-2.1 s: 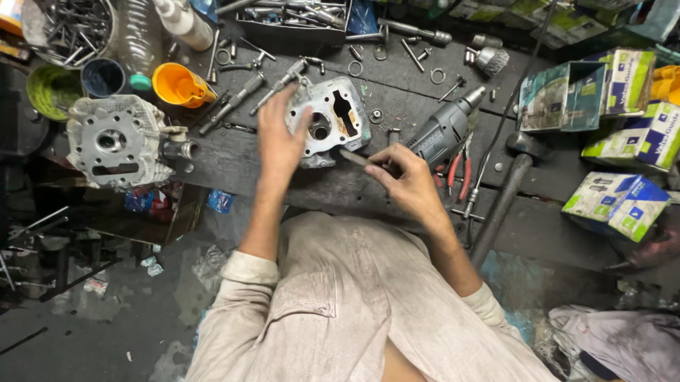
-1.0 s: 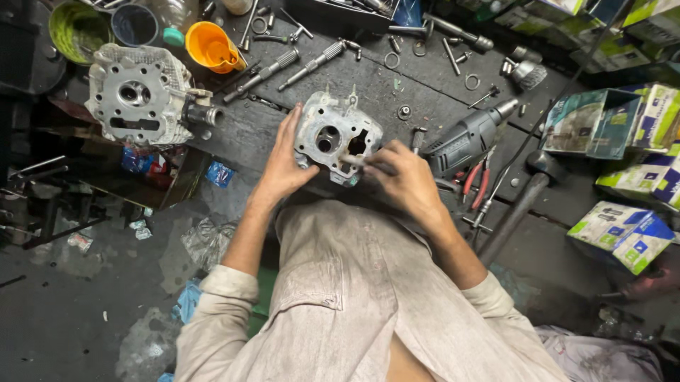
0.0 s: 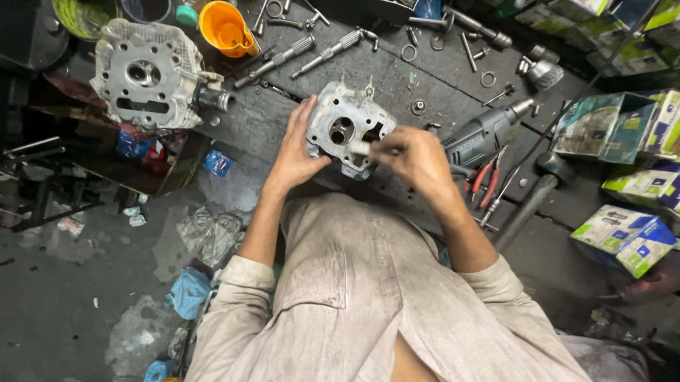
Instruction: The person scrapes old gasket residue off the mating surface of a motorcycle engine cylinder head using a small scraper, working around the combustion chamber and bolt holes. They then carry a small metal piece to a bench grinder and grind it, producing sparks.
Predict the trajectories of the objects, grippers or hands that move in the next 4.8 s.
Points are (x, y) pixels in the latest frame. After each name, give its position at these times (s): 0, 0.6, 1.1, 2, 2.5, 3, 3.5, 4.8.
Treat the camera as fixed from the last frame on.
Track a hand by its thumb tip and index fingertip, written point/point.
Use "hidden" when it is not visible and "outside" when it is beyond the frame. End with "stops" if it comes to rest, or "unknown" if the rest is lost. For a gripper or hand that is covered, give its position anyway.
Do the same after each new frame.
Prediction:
finned aluminium cylinder head: (348, 129) (348, 128) (345, 128) (349, 133) (358, 130) (360, 128) stops
black-handled metal scraper: (382, 154) (382, 156) (382, 153) (392, 155) (393, 162) (397, 153) stops
left hand: (331, 159)/(315, 93) (333, 163)/(310, 95) (327, 162)/(307, 111) (359, 145)/(334, 122) (360, 126)/(354, 126) (360, 124)/(355, 122) (369, 119)/(364, 117) (359, 114)/(356, 111)
right hand: (372, 157)/(374, 146) (370, 155)/(375, 151) (371, 151)/(376, 150) (375, 151)/(375, 145) (376, 160)/(379, 158) (385, 150)/(389, 147) (380, 164)/(384, 160) (376, 160)/(382, 152)

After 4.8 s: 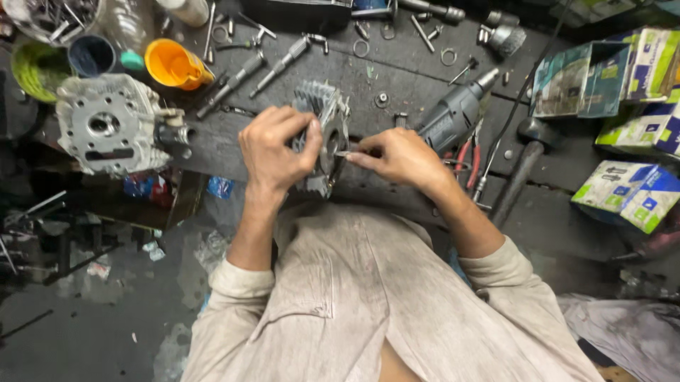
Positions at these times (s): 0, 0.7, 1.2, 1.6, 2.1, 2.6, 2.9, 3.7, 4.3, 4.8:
right hand: (346, 162)/(354, 153) (350, 148)/(361, 141) (351, 153)/(363, 148) (353, 149)/(363, 143) (354, 165)/(360, 157) (355, 155)/(366, 149) (347, 160)/(355, 151) (352, 150)/(361, 147) (356, 148)/(368, 142) (351, 153)/(362, 147)

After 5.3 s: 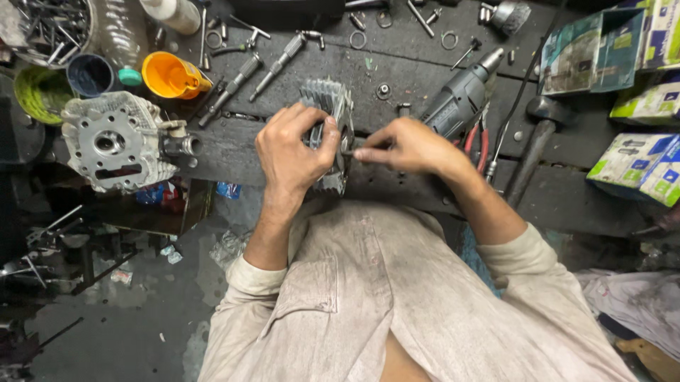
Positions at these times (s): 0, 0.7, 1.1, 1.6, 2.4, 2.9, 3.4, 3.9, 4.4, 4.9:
black-handled metal scraper: (378, 152) (377, 142) (367, 151) (367, 146) (371, 150) (367, 159) (390, 129) (371, 160) (372, 148) (370, 151)
left hand: (332, 121)/(325, 121) (316, 125)/(311, 125) (315, 125)/(311, 123) (319, 128)/(313, 126) (327, 132)/(321, 128) (328, 137)/(323, 132) (339, 135)/(333, 133) (322, 134)/(316, 134) (329, 133)/(322, 135) (329, 132)/(322, 134)
right hand: (357, 159)/(362, 151) (351, 149)/(362, 142) (346, 161)/(353, 153) (347, 156)/(360, 145) (353, 160)/(361, 147) (358, 168)/(365, 158) (362, 145)/(373, 128) (354, 168)/(352, 150) (355, 154)/(360, 142) (355, 160)/(358, 144)

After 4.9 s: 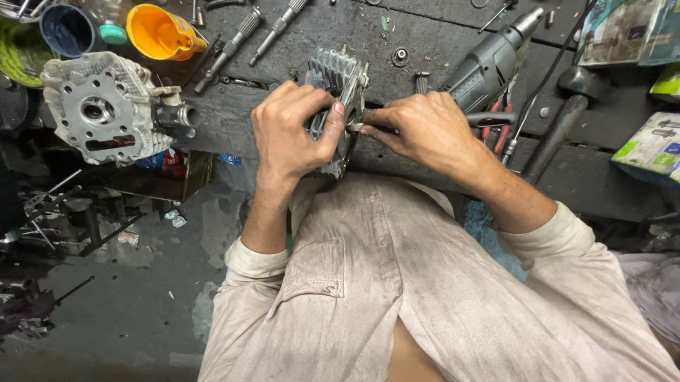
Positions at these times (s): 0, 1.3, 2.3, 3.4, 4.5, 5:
black-handled metal scraper: (382, 126) (375, 141) (380, 141) (387, 145) (378, 142) (377, 137)
left hand: (339, 106)/(331, 108) (330, 109)/(323, 108) (328, 107)/(321, 107) (351, 113)/(342, 113) (343, 110)/(334, 112) (342, 108)/(331, 109)
right hand: (365, 136)/(369, 118) (357, 149)/(356, 133) (361, 151)/(365, 139) (369, 154)/(378, 140) (358, 149)/(364, 140) (360, 141)/(367, 134)

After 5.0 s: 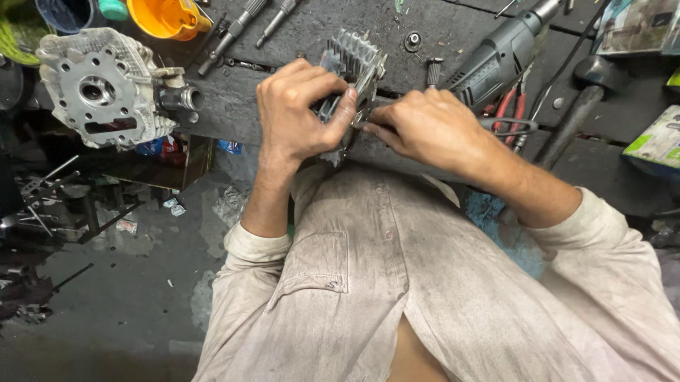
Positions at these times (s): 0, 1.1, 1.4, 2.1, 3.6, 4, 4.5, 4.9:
finned aluminium cylinder head: (347, 93) (347, 91) (333, 92) (339, 98) (351, 98) stops
black-handled metal scraper: (387, 125) (388, 117) (389, 109) (393, 120) (405, 117) (405, 123) (405, 116) (409, 111)
left hand: (353, 93)/(342, 94) (347, 88)/(339, 88) (324, 80)/(316, 82) (350, 97)/(340, 97) (369, 106)/(364, 99) (370, 109)/(364, 104) (369, 109)/(364, 102) (371, 103)/(365, 100)
right hand: (370, 129)/(376, 122) (370, 131)/(377, 116) (368, 113)/(373, 100) (377, 113)/(384, 107) (387, 119)/(391, 112) (386, 126)/(401, 129) (384, 125)/(390, 121) (386, 116)/(397, 113)

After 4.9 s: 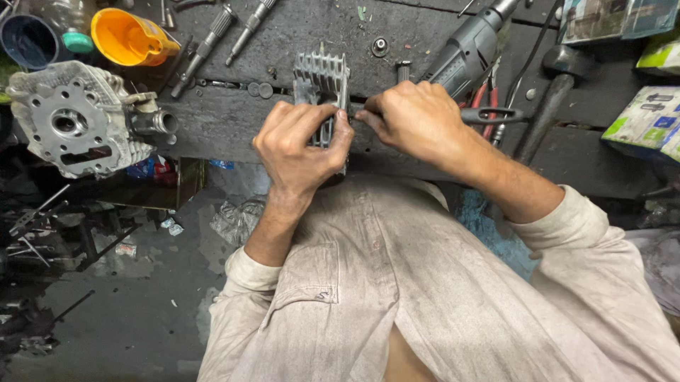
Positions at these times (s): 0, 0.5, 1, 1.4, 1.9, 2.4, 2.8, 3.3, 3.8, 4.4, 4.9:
black-handled metal scraper: (382, 115) (385, 116) (385, 115) (385, 111) (386, 115) (380, 120) (380, 122) (380, 123) (382, 112) (380, 132) (379, 131)
left hand: (340, 111)/(334, 109) (345, 107)/(336, 106) (348, 106)/(341, 105) (351, 108)/(343, 106) (353, 111)/(344, 111) (337, 110)/(331, 108) (341, 109)/(332, 108) (342, 108)/(335, 105) (344, 108)/(337, 107) (323, 110)/(316, 107) (325, 113)/(318, 112)
right hand: (360, 122)/(373, 117) (367, 118)/(381, 115) (366, 119)/(382, 118) (364, 114)/(378, 110) (368, 117)/(377, 110) (361, 122)/(372, 116) (363, 125)/(374, 116) (359, 126)/(370, 116) (363, 115)/(379, 109) (356, 134)/(358, 126) (355, 136)/(360, 129)

